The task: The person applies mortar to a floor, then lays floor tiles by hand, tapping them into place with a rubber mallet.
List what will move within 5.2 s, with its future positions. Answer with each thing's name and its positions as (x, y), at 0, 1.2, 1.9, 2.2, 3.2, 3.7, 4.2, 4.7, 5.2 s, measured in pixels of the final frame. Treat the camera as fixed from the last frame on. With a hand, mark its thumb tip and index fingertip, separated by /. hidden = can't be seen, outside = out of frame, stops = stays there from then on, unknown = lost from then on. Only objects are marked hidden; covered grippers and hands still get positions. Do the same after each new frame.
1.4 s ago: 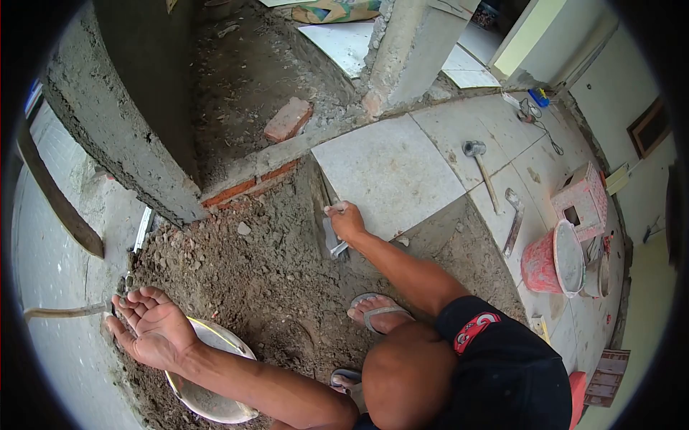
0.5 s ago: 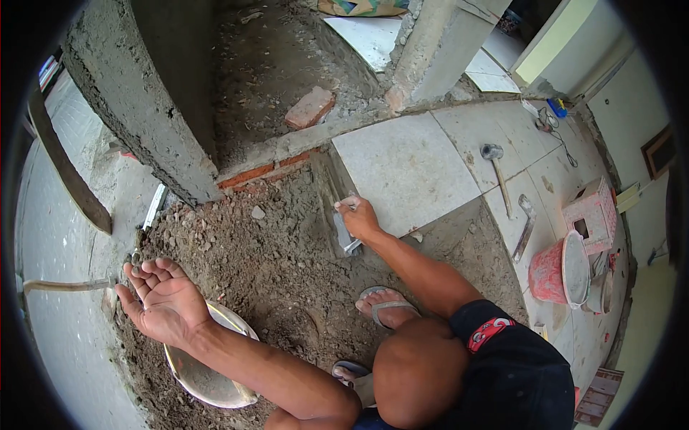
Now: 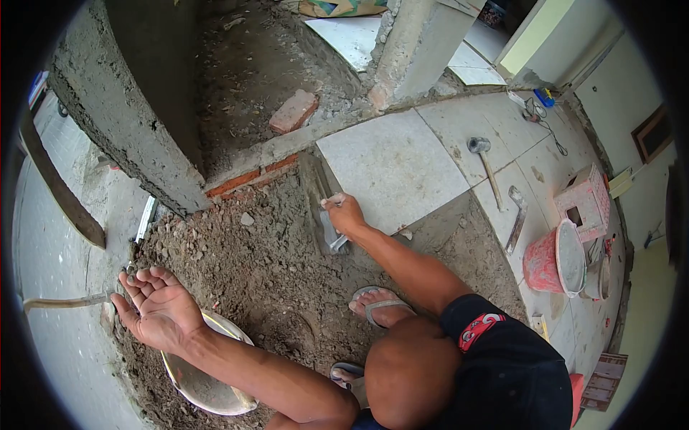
rectangular mortar float: (323, 204) (319, 200) (325, 191) (326, 193) (335, 214) (339, 223) (330, 210) (331, 236) (337, 250)
right hand: (322, 199)/(327, 206) (319, 198)/(324, 203) (320, 193)/(327, 198) (325, 193)/(331, 198) (335, 217)/(345, 213) (340, 225)/(350, 220) (330, 217)/(337, 216) (332, 240)/(339, 235) (342, 254)/(349, 245)

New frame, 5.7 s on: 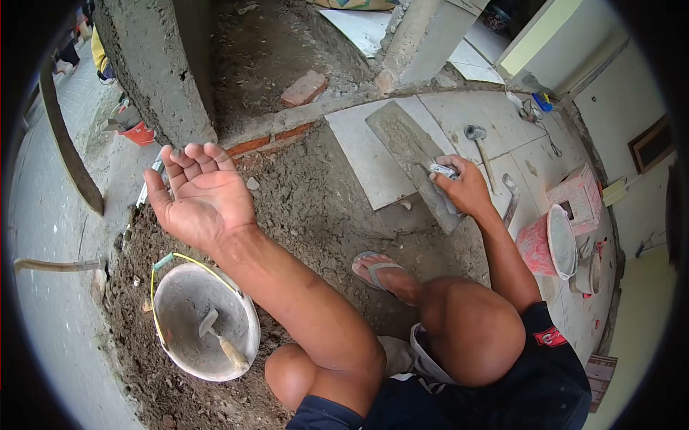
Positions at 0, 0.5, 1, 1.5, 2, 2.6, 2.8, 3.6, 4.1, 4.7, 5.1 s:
rectangular mortar float: (418, 164) (458, 227) (468, 255) stops
rubber mallet with wooden handle: (480, 147) (480, 147) (480, 147) (479, 133) (434, 137) (426, 140) (422, 135) (413, 121) (400, 122) (409, 114) (409, 126)
left hand: (146, 174)/(167, 154) (138, 175)/(160, 148) (388, 158)/(365, 138) (405, 169)/(383, 141) stops
right hand: (434, 177)/(439, 165) (466, 235)/(474, 232) (487, 192)/(493, 191) (484, 157)/(485, 160) (451, 163)/(454, 164) (446, 159)/(445, 159) (436, 156)/(438, 156) (426, 149)/(426, 153) (420, 148)/(425, 152) (432, 140)/(433, 146) (428, 148)/(432, 152)

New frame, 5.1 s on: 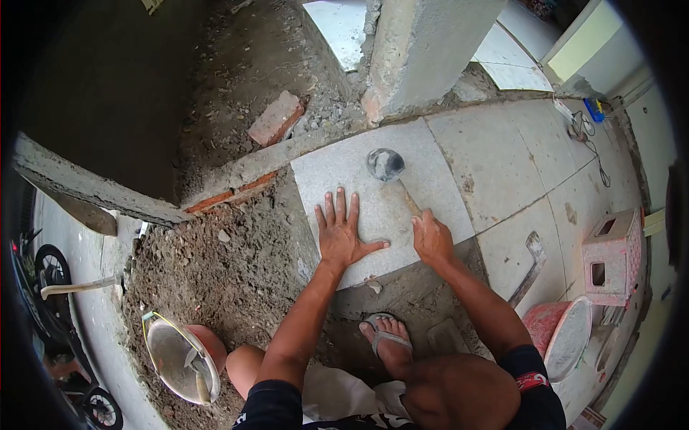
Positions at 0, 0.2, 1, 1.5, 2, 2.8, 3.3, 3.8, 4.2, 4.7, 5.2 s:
rubber mallet with wooden handle: (395, 180) (401, 157) (463, 152) (402, 188) (426, 178) (431, 177) (425, 177) (438, 170) (447, 221) (451, 237) (440, 227)
right hand: (414, 219)/(422, 221) (420, 209)/(425, 213) (449, 209)/(449, 212) (430, 230)/(438, 230) (442, 234)/(446, 231) (442, 235)/(447, 236) (440, 232)/(447, 232) (451, 230)/(459, 232) (448, 264)/(455, 262) (462, 280)/(467, 275) (452, 275)/(460, 272)

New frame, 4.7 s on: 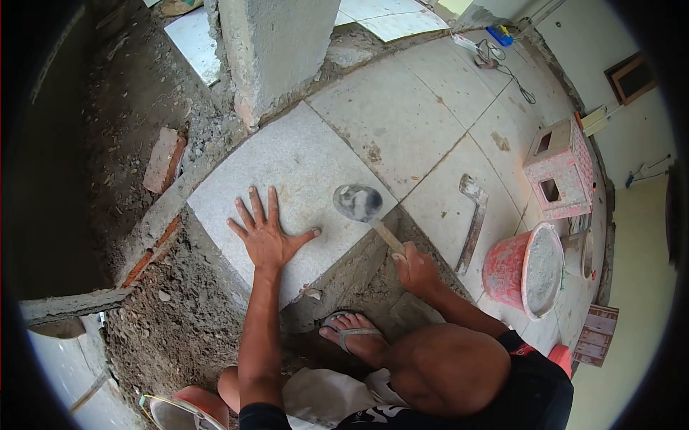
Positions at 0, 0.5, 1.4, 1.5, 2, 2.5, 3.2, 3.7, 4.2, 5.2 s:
rubber mallet with wooden handle: (370, 217) (355, 211) (374, 195) (343, 189) (341, 165) (345, 168) (346, 164) (347, 164) (407, 185) (331, 213)
right hand: (398, 257)/(402, 250) (386, 256)/(394, 250) (386, 244)/(393, 239) (381, 236)/(388, 231) (375, 210)/(385, 207) (384, 203)/(392, 201) (386, 209)/(391, 204) (361, 214)/(369, 208) (386, 251)/(379, 239) (370, 255)/(376, 247)

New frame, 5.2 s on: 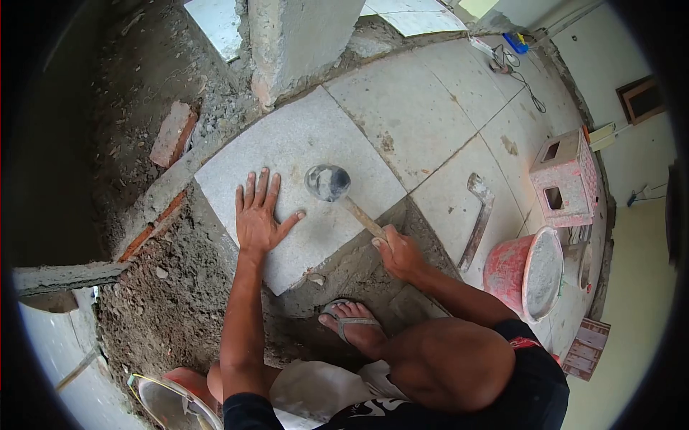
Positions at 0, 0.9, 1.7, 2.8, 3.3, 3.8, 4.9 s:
rubber mallet with wooden handle: (341, 198) (345, 173) (346, 160) (344, 146) (351, 146) (396, 157) (356, 134)
left hand: (301, 213)/(276, 175) (309, 229)/(276, 175) unknown
right hand: (378, 242)/(384, 236) (376, 222)/(386, 220) (378, 215)/(387, 212) (376, 204)/(387, 204) (390, 206)/(398, 207) (402, 227)/(399, 225) (375, 192)/(383, 193)

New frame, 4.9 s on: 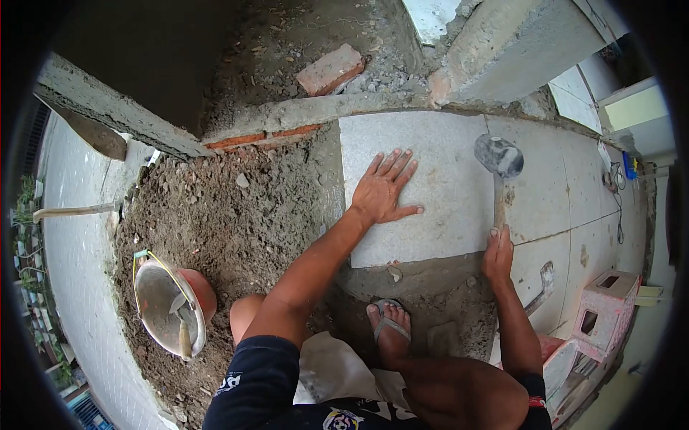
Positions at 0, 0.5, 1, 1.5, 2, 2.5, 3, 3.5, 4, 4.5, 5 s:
rubber mallet with wooden handle: (498, 175) (466, 254) (482, 194) (478, 173) (489, 171) (481, 180) (489, 166) (475, 170) (482, 162) (474, 155) (479, 198)
left hand: (421, 212)/(414, 162) (418, 198)/(415, 163) (419, 199)/(418, 163) (431, 213)/(419, 162) (433, 215)/(420, 162) unknown
right hand: (487, 232)/(490, 236) (477, 287)/(480, 283) (483, 251)/(486, 255) (483, 236)/(486, 244) (490, 233)/(490, 241) (488, 236)/(491, 242) (493, 228)/(495, 237) (487, 229)/(493, 234) (492, 224)/(496, 231) (489, 217)/(493, 225) (486, 258)/(490, 264)

